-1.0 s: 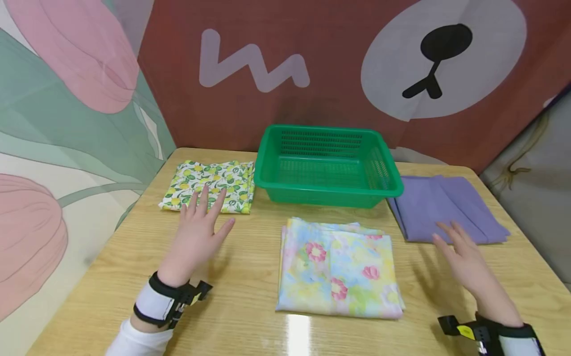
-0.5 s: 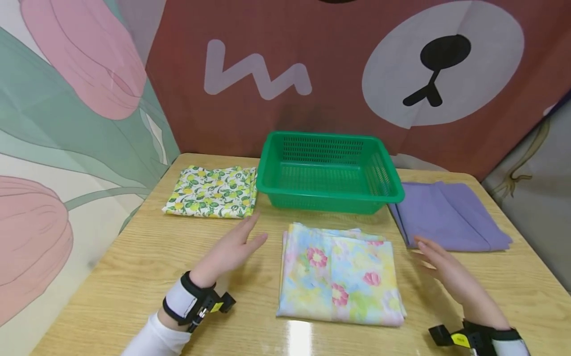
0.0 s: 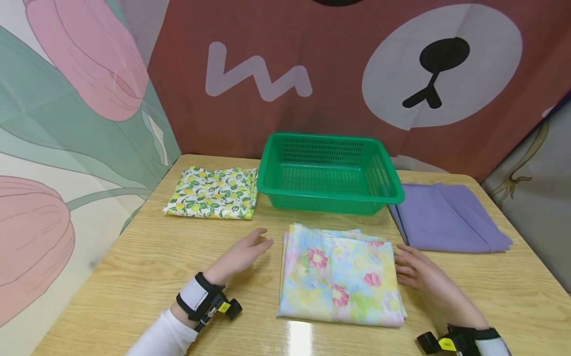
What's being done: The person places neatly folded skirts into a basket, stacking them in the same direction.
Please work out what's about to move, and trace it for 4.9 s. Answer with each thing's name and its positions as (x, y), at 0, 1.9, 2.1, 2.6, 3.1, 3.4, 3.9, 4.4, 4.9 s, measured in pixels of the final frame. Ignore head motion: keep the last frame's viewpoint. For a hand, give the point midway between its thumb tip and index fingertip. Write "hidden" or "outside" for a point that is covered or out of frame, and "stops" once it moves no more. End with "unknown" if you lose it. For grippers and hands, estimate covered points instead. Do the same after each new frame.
folded pastel floral skirt: (341, 276) (339, 274) (337, 273) (344, 244) (360, 193) (358, 166) (345, 164) (336, 168) (335, 168)
left hand: (272, 235) (302, 253) (302, 253) (296, 232) (299, 189) (305, 162) (297, 164) (298, 166) (300, 169)
right hand: (404, 249) (372, 263) (371, 260) (382, 233) (395, 188) (397, 162) (378, 163) (368, 168) (362, 172)

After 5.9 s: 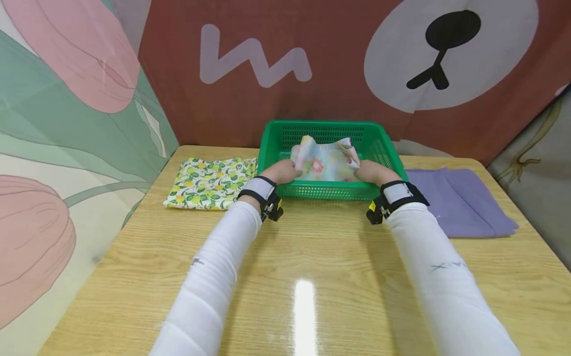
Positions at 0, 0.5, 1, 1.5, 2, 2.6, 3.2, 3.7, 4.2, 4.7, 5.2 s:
left hand: (301, 172) (303, 173) (300, 175) (300, 168) (308, 168) (306, 181) (316, 208) (324, 235) (320, 249) (321, 255) (314, 244)
right hand: (357, 173) (352, 174) (359, 160) (358, 157) (357, 163) (353, 190) (360, 214) (361, 239) (357, 250) (354, 254) (354, 255)

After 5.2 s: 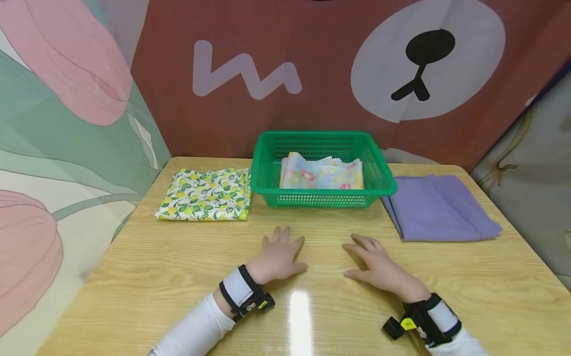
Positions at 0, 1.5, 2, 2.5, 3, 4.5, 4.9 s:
folded lemon-print skirt: (206, 194) (206, 194) (207, 194) (205, 199) (199, 211) (236, 249) (252, 253)
left hand: (307, 251) (227, 196) (228, 197) (225, 201) (220, 214) (263, 255) (281, 258)

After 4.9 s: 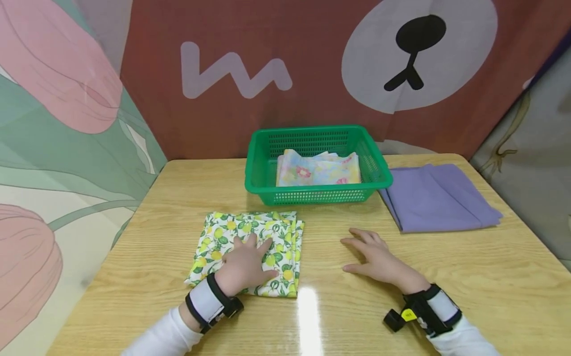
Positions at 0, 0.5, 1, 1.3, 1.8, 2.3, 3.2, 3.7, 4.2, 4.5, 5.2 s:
folded lemon-print skirt: (248, 253) (269, 254) (289, 252) (302, 249) (317, 246) (325, 246) (325, 245) (324, 246) (325, 245) (326, 246) (335, 245)
left hand: (278, 256) (299, 256) (320, 255) (332, 252) (349, 250) (355, 249) (285, 217) (269, 227) (287, 234) (298, 234) (307, 231)
right hand: (345, 254) (345, 254) (349, 246) (357, 234) (370, 225) (370, 226) (379, 225) (385, 220) (371, 229) (363, 234) (363, 233)

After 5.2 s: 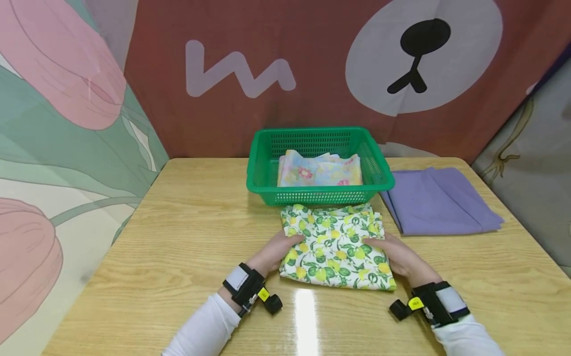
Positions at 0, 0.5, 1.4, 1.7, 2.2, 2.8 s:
folded lemon-print skirt: (335, 246) (335, 247) (336, 248) (337, 250) (339, 252) (337, 223)
left hand: (308, 231) (308, 231) (309, 228) (311, 227) (310, 227) (301, 213)
right hand: (364, 234) (366, 232) (364, 230) (363, 233) (365, 231) (373, 209)

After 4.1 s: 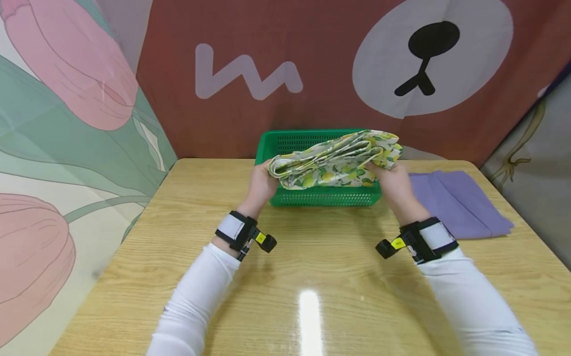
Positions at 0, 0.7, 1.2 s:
left hand: (285, 168) (295, 175) (293, 174)
right hand: (369, 153) (363, 163) (362, 168)

